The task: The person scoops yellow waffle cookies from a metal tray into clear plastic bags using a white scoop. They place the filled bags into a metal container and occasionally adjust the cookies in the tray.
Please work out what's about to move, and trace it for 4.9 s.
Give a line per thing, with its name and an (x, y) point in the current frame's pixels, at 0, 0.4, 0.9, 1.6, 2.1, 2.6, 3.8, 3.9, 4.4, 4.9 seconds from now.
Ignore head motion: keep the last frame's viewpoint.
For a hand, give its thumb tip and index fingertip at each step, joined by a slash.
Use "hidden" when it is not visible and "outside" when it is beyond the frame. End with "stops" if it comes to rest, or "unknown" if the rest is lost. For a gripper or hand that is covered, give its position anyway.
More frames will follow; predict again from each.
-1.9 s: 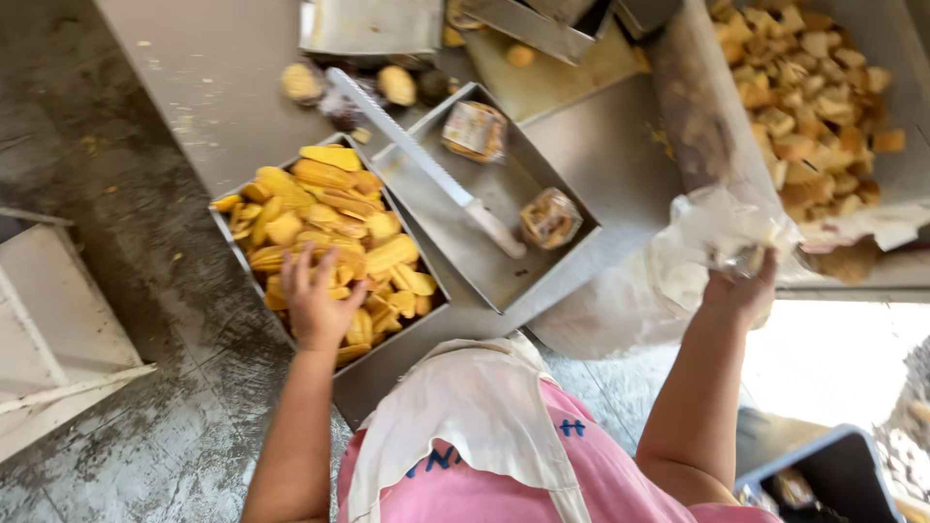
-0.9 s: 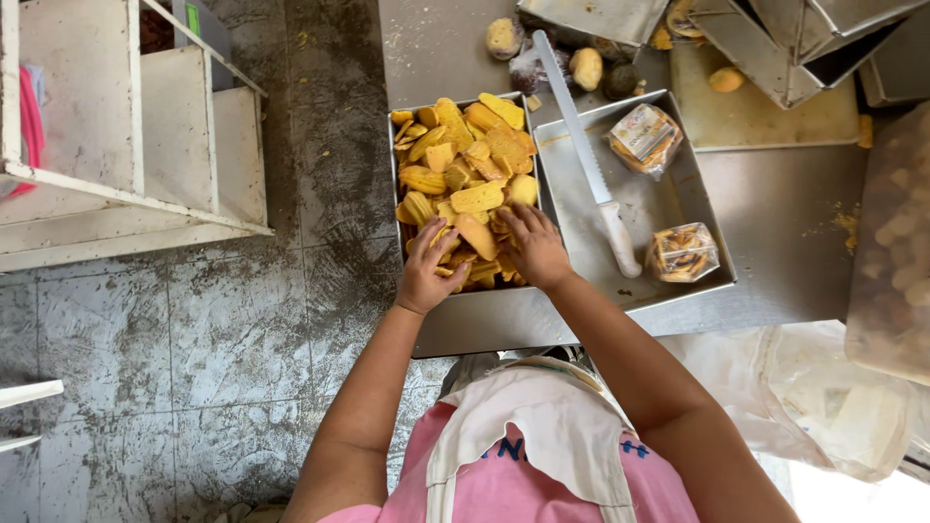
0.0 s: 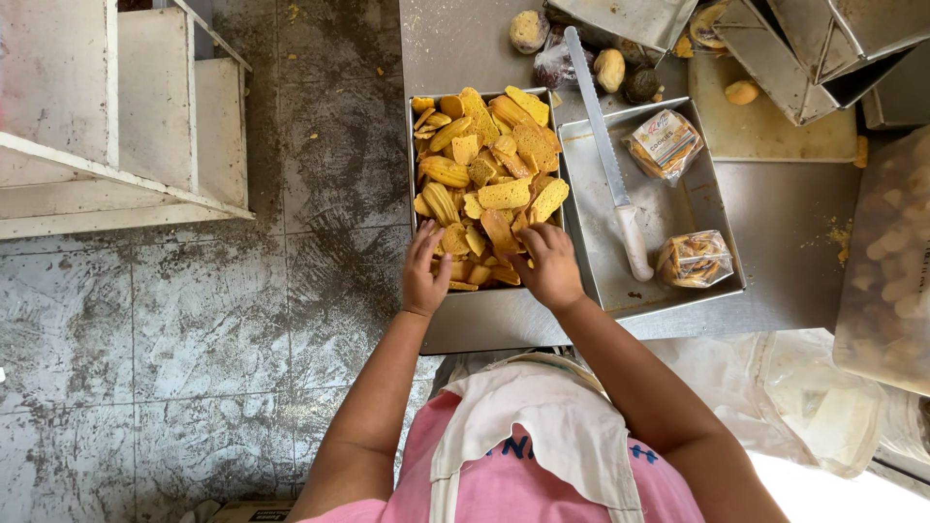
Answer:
serrated knife with white handle: (607, 155) (607, 155) (607, 155) (607, 155) (607, 155) (607, 155) (591, 124) (592, 127) (578, 192) (579, 182)
clear plastic cookie packet: (696, 260) (696, 260) (696, 260) (696, 260) (696, 260) (696, 260) (667, 193) (624, 178) (584, 145) (602, 164)
pile of yellow cookies: (487, 186) (490, 184) (490, 180) (490, 193) (489, 186) (492, 206) stops
left hand: (448, 253)/(443, 228) (459, 261)/(447, 227) (470, 220)/(474, 205) (406, 164)/(400, 164) (418, 154)/(419, 141) (430, 156)/(431, 144) (646, 181)/(633, 185) (599, 167)/(588, 174) (549, 142)/(544, 150) (568, 146)/(568, 159)
right hand: (509, 256)/(520, 233) (484, 269)/(491, 227) (511, 213)/(499, 184) (548, 236)/(557, 219) (542, 236)/(547, 233) (553, 238)/(558, 230) (614, 255)/(634, 229) (620, 247)/(637, 213) (615, 316)/(622, 291) (600, 292)/(607, 276)

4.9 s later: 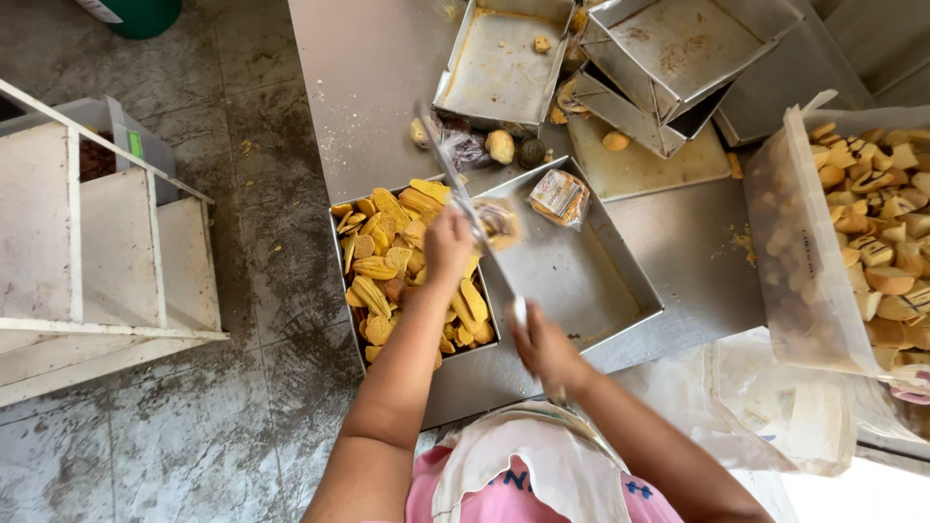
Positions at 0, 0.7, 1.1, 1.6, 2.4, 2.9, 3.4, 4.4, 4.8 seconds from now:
serrated knife with white handle: (482, 240) (532, 213) stops
clear plastic cookie packet: (494, 222) (459, 254) (447, 258) (447, 243) (402, 266) (404, 220) (452, 175) (824, 417) hidden
left hand: (461, 214)/(466, 223) (446, 236)/(444, 233) (418, 219)/(417, 214) (414, 181)/(424, 188) (380, 292)/(360, 270) (399, 300)/(368, 258) (411, 302)/(370, 257) (416, 278)/(387, 243) (401, 273)/(377, 249)
right hand: (516, 330)/(522, 315) (504, 279)/(526, 238) (463, 272)/(472, 274) (491, 239)/(484, 245) (426, 238)/(423, 233) (428, 182)/(426, 185) (494, 160)/(490, 169) (888, 451)/(890, 455) (589, 346)/(590, 330)

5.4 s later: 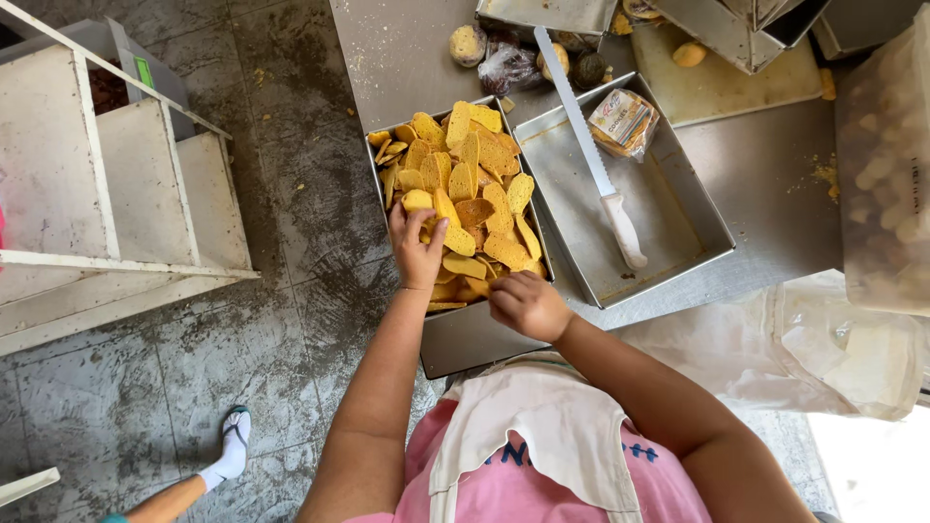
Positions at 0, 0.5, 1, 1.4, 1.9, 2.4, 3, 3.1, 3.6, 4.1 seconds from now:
left hand: (446, 221)/(433, 214) (448, 217)/(436, 216) (480, 223)/(469, 213) (456, 213)/(447, 193) (420, 210)/(405, 194) (462, 266)/(465, 250) (490, 281)/(479, 244) (489, 281)/(475, 243) (436, 203)/(391, 167) (409, 178)/(379, 151)
right hand: (495, 304)/(496, 296) (534, 236)/(540, 235) (476, 244)/(484, 202) (526, 252)/(538, 229) (540, 270)/(538, 255) (529, 231)/(533, 203) (485, 259)/(487, 212) (480, 259)/(478, 215) (461, 225)/(459, 179) (491, 199)/(497, 152)

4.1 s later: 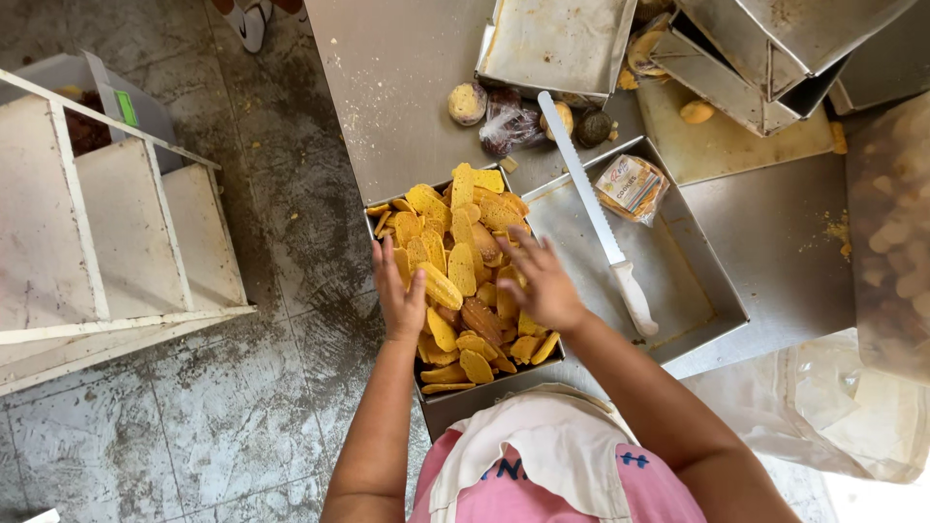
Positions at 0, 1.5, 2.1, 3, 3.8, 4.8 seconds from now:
serrated knife with white handle: (596, 215) (772, 308) (779, 310) (748, 301) (650, 219) (659, 232)
clear plastic cookie packet with label: (632, 187) (641, 194) (661, 229) (682, 295) (696, 258) (611, 322)
left hand: (418, 268)/(385, 234) (612, 175)/(607, 176) (645, 225)/(641, 202) (676, 269)/(642, 271) (643, 223)/(649, 237) (610, 265)/(594, 279)
right hand: (503, 283)/(507, 237) (739, 427)/(759, 392) (761, 439)/(782, 404) (752, 424)/(767, 385) (675, 341)/(689, 330) (613, 298)/(634, 283)

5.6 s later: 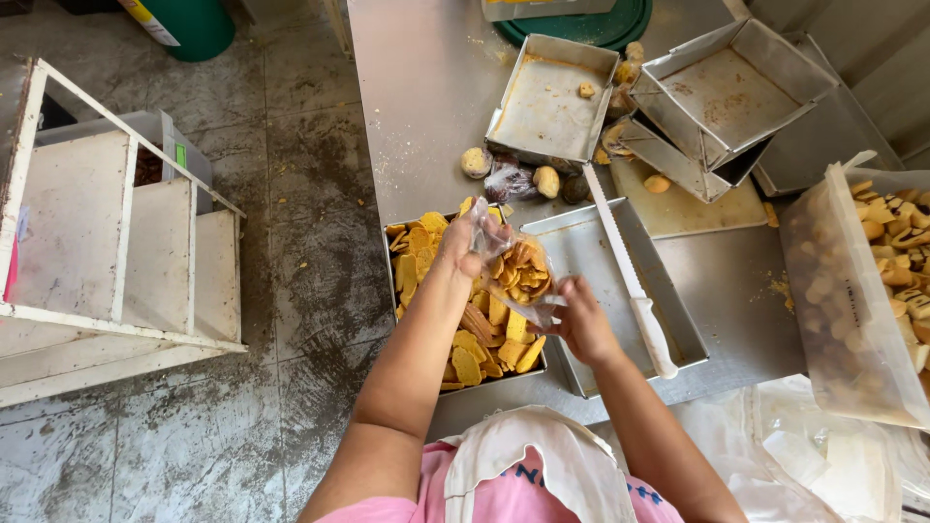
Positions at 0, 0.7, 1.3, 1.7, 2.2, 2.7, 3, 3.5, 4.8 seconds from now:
clear plastic cookie packet with label: (516, 269) (457, 285) (450, 278) (484, 204) (804, 324) (822, 451) hidden hidden hidden
pile of yellow cookies: (472, 312) (472, 312) (472, 312) (472, 312) (472, 312) (472, 312) (472, 312) (459, 268) (457, 279)
left hand: (475, 198)/(484, 211) (421, 300)/(413, 279) (476, 321)/(420, 276) (487, 329)/(441, 277) (485, 326)/(454, 278) (495, 322)/(463, 272) (496, 321)/(466, 273) (467, 301)/(457, 274) (413, 253)/(409, 241)
right hand: (561, 288)/(549, 290) (481, 258)/(474, 256) (469, 244)/(459, 240) (519, 192)/(510, 185) (871, 360)/(856, 339) (861, 485)/(863, 478) (825, 442)/(864, 445) (498, 301)/(497, 268) (473, 239)/(472, 229)

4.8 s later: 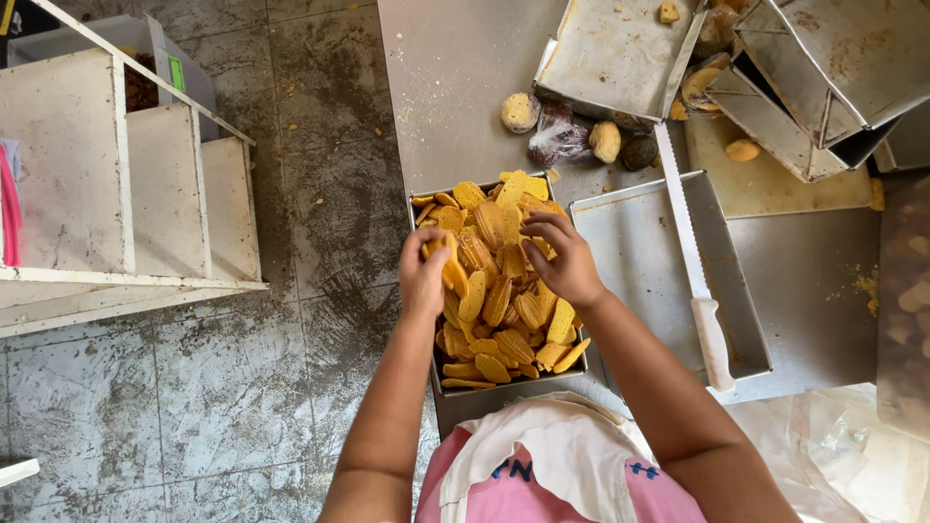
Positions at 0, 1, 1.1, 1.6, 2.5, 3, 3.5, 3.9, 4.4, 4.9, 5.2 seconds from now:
left hand: (448, 249)/(442, 235) (410, 211)/(413, 187) (418, 211)/(422, 189) (432, 208)/(422, 186) (490, 256)/(479, 224) (483, 257)/(472, 240) (478, 251)/(470, 242) (440, 254)/(435, 242) (460, 333)/(442, 312) (456, 310)/(429, 287) (453, 303)/(430, 281)
right hand: (524, 244)/(524, 232) (556, 284)/(573, 259) (559, 282)/(572, 260) (567, 276)/(575, 255) (506, 278)/(514, 233) (553, 265)/(578, 236) (544, 275)/(560, 242) (555, 305)/(566, 271) (576, 338)/(587, 307) (552, 334)/(591, 298) (559, 333)/(596, 299)

